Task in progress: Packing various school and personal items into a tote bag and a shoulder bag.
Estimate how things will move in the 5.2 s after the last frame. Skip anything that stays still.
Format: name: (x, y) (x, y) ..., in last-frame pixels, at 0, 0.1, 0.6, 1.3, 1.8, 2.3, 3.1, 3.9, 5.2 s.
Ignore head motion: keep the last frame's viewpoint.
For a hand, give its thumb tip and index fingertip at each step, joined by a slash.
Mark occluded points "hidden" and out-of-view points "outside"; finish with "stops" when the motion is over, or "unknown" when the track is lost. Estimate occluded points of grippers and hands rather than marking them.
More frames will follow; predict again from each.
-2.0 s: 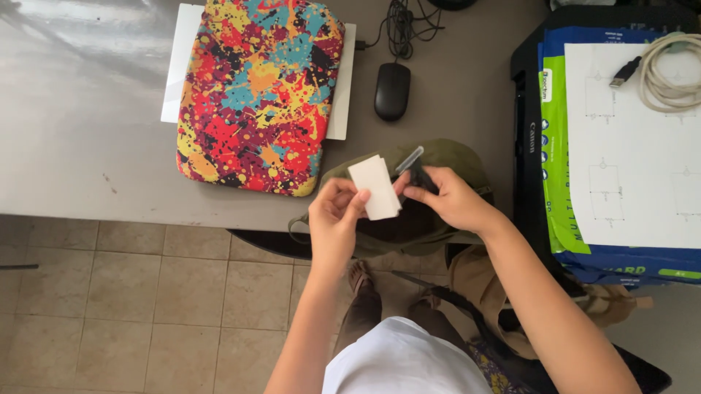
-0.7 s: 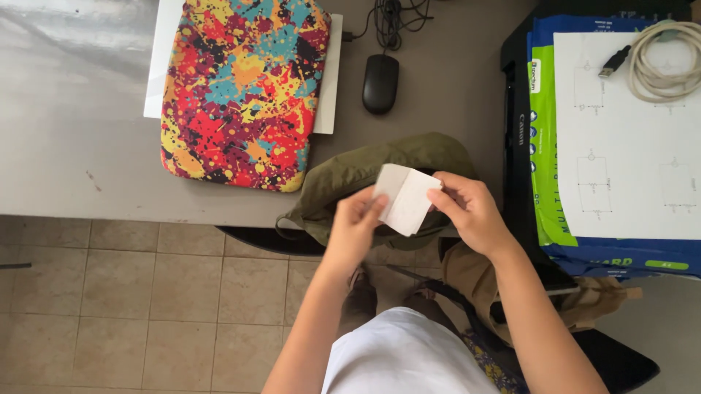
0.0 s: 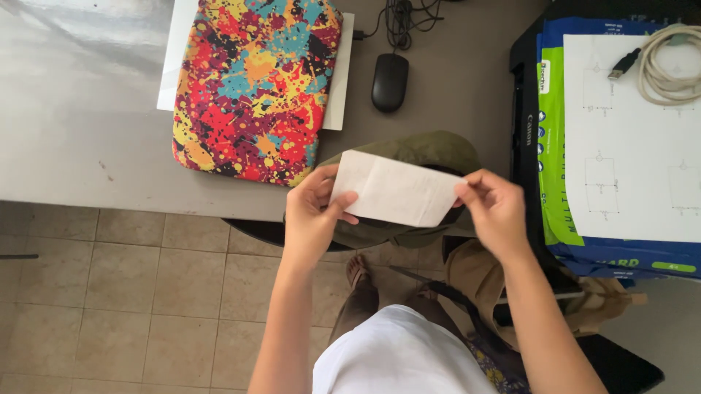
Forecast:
folded white paper: (394, 190) (393, 190) (448, 277) (466, 232) (449, 226) (430, 246) outside outside outside
small crumpled receipt: hidden hidden hidden hidden (393, 223) (389, 240) outside outside outside
left hand: (356, 192)/(350, 164) (353, 189)/(351, 168) (427, 243)/(443, 231) (384, 175)/(389, 176) (376, 221)/(376, 215) (387, 254)/(382, 224) outside outside outside
right hand: (457, 184)/(456, 189) (454, 189)/(454, 196) (434, 250)/(427, 215) (472, 241)/(455, 230) (448, 236)/(440, 217) (399, 253)/(405, 243) (295, 373)/(284, 372) outside outside

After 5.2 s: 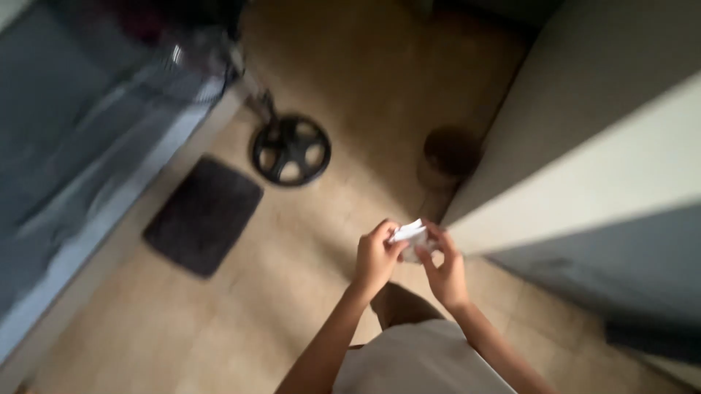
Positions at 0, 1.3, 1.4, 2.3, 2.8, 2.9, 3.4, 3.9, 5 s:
folded white paper: (412, 234) (348, 219) (348, 219) hidden hidden hidden hidden hidden hidden
small crumpled receipt: (410, 245) (337, 206) (337, 206) hidden hidden hidden hidden hidden hidden
left hand: (408, 241)/(401, 235) (404, 242)/(408, 238) (423, 258)/(434, 259) (480, 331)/(483, 340) outside outside outside outside outside
right hand: (421, 253)/(426, 229) (421, 245)/(413, 237) (430, 257)/(424, 249) (441, 385)/(451, 392) outside outside outside outside outside

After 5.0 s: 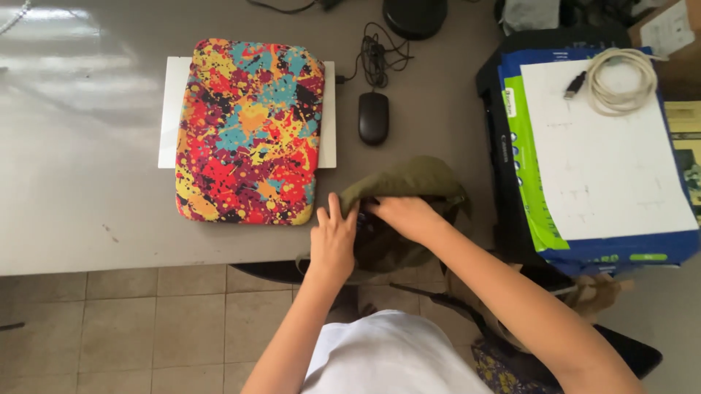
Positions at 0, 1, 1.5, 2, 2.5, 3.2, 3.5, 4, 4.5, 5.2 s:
black disposable razor: hidden (488, 192) (634, 392) outside (670, 332) (595, 241) (608, 236) (618, 244) (633, 295) (632, 296)
black pen: hidden (468, 200) (584, 326) hidden hidden hidden hidden hidden hidden hidden
desk drawer: hidden hidden hidden (540, 224) (540, 224) (540, 224) (566, 221) (586, 228) (609, 266) (647, 269)
left hand: (341, 244)/(353, 197) (461, 229)/(453, 203) (567, 331)/(562, 323) (588, 315)/(573, 303) (617, 265)/(605, 252) (619, 258)/(621, 236) (623, 255)/(620, 237) (628, 260)/(626, 245) (650, 314)/(644, 304) (686, 297)/(684, 270)
right hand: (382, 210)/(367, 199) (460, 212)/(453, 203) (613, 383)/(598, 375) outside (667, 331)/(659, 326) (610, 232)/(606, 231) (622, 230)/(621, 231) (629, 235)/(624, 235) (640, 287)/(637, 287) (638, 291)/(640, 291)

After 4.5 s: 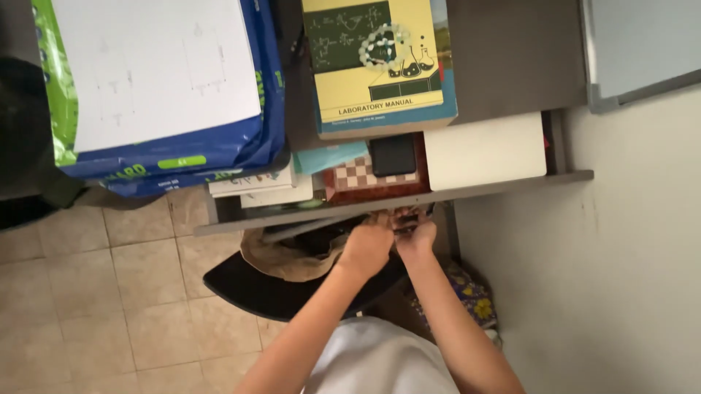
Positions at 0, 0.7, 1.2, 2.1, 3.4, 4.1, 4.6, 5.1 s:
black disposable razor: (412, 221) (413, 221) (412, 245) (412, 304) outside outside hidden hidden
desk drawer: (394, 192) (399, 193) (404, 173) (368, 162) hidden hidden hidden hidden
left hand: (379, 245)/(382, 235) (382, 226)/(379, 195) (358, 194)/(365, 179) (379, 320)/(389, 300) outside outside outside outside
right hand: (424, 211)/(414, 212) (422, 215)/(420, 216) (408, 185)/(404, 177) (401, 301)/(400, 291) outside outside outside outside

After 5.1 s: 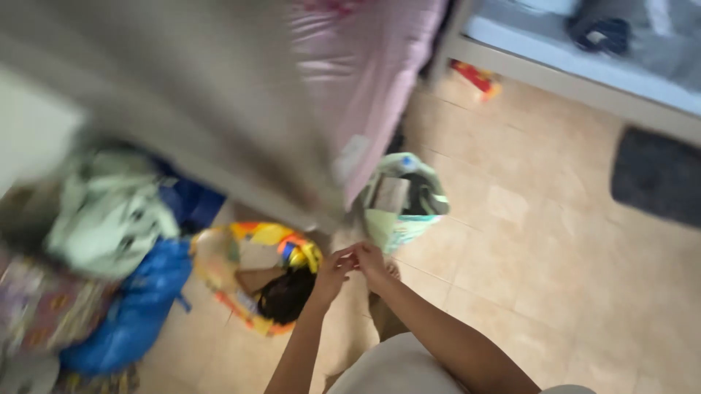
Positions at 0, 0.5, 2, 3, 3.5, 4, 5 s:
beige patterned pouch with red items: (305, 118) (305, 118) (256, 123) (191, 84) (209, 154) (179, 71) outside
left hand: (350, 260)/(353, 249) (220, 274)/(223, 261) (261, 122)/(255, 109) (210, 99)/(210, 94) (228, 159)/(231, 158) (188, 66)/(192, 71) outside
right hand: (356, 244)/(349, 250) (249, 229)/(245, 231) (269, 128)/(280, 110) (195, 92)/(202, 53) (218, 154)/(218, 130) (200, 69)/(203, 56) outside

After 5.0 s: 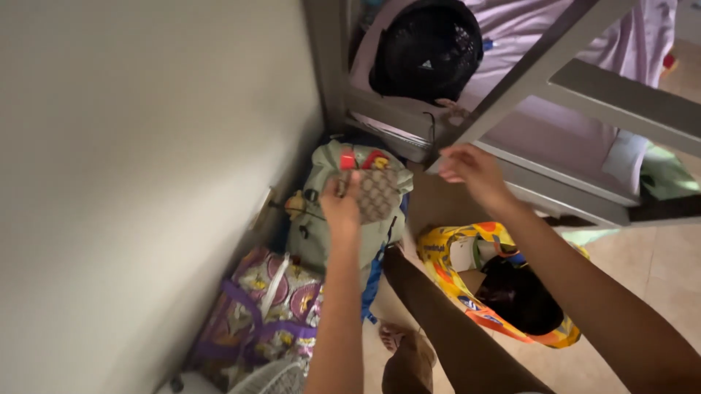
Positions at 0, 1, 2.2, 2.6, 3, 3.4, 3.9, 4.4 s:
beige patterned pouch with red items: (369, 190) (496, 162) (554, 172) (583, 167) (564, 144) (553, 133) (462, 145) (299, 282)
small blue item: (489, 45) (489, 45) hidden hidden (540, 290) (522, 275) hidden hidden
pinkish-brown scrunchie: (450, 111) (450, 111) (450, 111) (450, 111) (450, 111) (490, 272) (482, 184) (361, 218)
left hand: (358, 174)/(354, 175) (497, 144)/(484, 138) (557, 146)/(535, 154) (585, 144)/(564, 133) (568, 124)/(552, 129) (553, 113)/(537, 117) (456, 131)/(441, 123) (278, 275)/(277, 261)
right hand: (452, 159)/(444, 153) (540, 145)/(536, 137) (558, 311)/(596, 315) (563, 309)/(587, 295) (528, 257)/(540, 260) (520, 244)/(527, 254) (504, 167)/(515, 167) (377, 206)/(389, 192)

